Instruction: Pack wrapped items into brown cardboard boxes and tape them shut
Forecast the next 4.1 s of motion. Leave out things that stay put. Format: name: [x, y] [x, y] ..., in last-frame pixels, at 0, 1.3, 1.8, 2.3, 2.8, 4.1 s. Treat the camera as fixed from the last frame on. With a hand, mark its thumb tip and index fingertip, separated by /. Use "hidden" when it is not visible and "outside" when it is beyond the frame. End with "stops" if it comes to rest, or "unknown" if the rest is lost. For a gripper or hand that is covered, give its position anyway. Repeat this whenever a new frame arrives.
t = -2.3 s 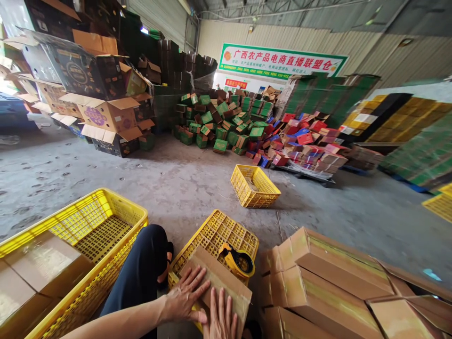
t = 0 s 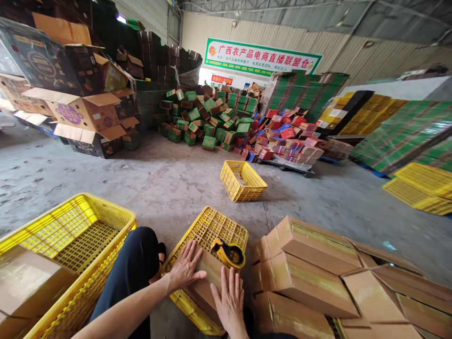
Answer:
taped brown cardboard box: [210, 281] [211, 281] [227, 282] [213, 277] [210, 275] [211, 274]
left hand: [205, 275]/[202, 249] [199, 271]/[196, 251] [199, 262]/[201, 254] [188, 254]/[201, 243] [206, 295]/[213, 256] [202, 284]/[202, 247]

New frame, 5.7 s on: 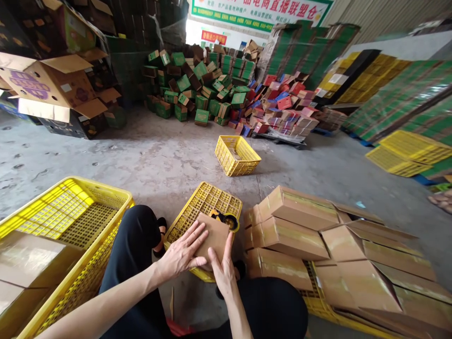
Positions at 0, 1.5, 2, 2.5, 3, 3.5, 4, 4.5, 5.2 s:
taped brown cardboard box: [211, 241] [206, 241] [206, 237] [208, 248] [209, 247] [208, 244] [206, 244] [204, 247] [202, 247]
left hand: [206, 265]/[208, 231] [193, 256]/[200, 236] [188, 236]/[189, 220] unknown
right hand: [213, 248]/[233, 233] [221, 234]/[227, 217] [202, 247]/[223, 228] [174, 233]/[183, 221] [183, 242]/[184, 227] [200, 251]/[205, 234] [216, 246]/[226, 235] [203, 266]/[210, 248] [205, 265]/[202, 245]

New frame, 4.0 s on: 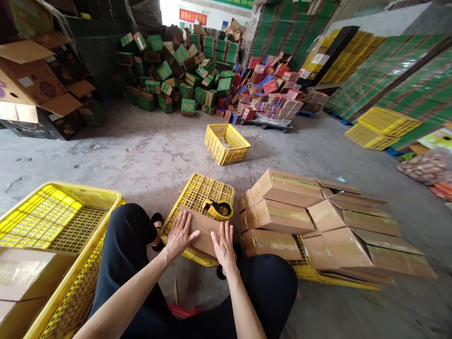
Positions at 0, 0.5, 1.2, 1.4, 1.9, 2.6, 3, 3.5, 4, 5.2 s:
left hand: [198, 233]/[193, 215] [200, 254]/[202, 233] [183, 251]/[191, 234] [182, 246]/[190, 232] [181, 249]/[187, 229] [188, 227]/[179, 210] [193, 241]/[185, 216] [185, 229]/[173, 212] [184, 230]/[173, 212] [195, 239]/[192, 218]
right hand: [212, 232]/[221, 221] [201, 253]/[207, 235] [203, 252]/[198, 233] [198, 249]/[191, 232] [199, 251]/[200, 232] [210, 240]/[228, 228] [210, 240]/[226, 227] [217, 238]/[219, 233] [216, 238]/[229, 232] [202, 230]/[207, 217]

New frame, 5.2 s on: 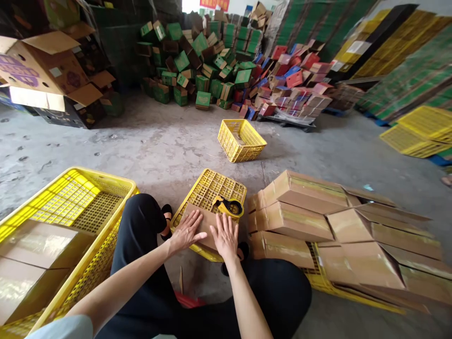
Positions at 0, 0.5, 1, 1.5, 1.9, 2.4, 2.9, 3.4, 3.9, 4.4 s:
taped brown cardboard box: [207, 229] [210, 231] [208, 229] [208, 230] [208, 231] [208, 229] [210, 231] [213, 232] [218, 230] [217, 220]
left hand: [204, 236]/[203, 214] [201, 231]/[196, 210] [210, 252]/[210, 227] [204, 261]/[208, 235] [200, 257]/[201, 230] [201, 249]/[202, 224] [202, 246]/[209, 226] [196, 226]/[192, 211] [201, 222]/[192, 209] unknown
right hand: [212, 228]/[217, 215] [220, 244]/[230, 227] [219, 248]/[222, 231] [219, 253]/[212, 235] [205, 252]/[201, 233] [211, 246]/[211, 228] [208, 247]/[209, 231] [229, 242]/[230, 233] [244, 233]/[245, 225] [218, 219]/[230, 206]

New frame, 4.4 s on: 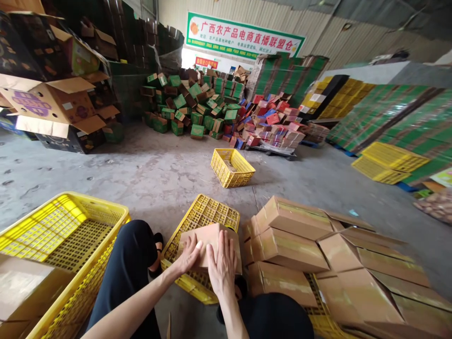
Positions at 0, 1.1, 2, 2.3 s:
right hand: [209, 245]/[221, 232] [219, 233]/[221, 226] [229, 224]/[222, 233] [230, 232]/[225, 230]

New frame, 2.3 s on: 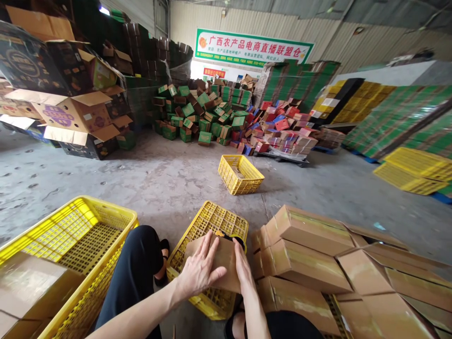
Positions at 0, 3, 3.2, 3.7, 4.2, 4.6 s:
taped brown cardboard box: [215, 263] hidden hidden [215, 267] [215, 248] [188, 197]

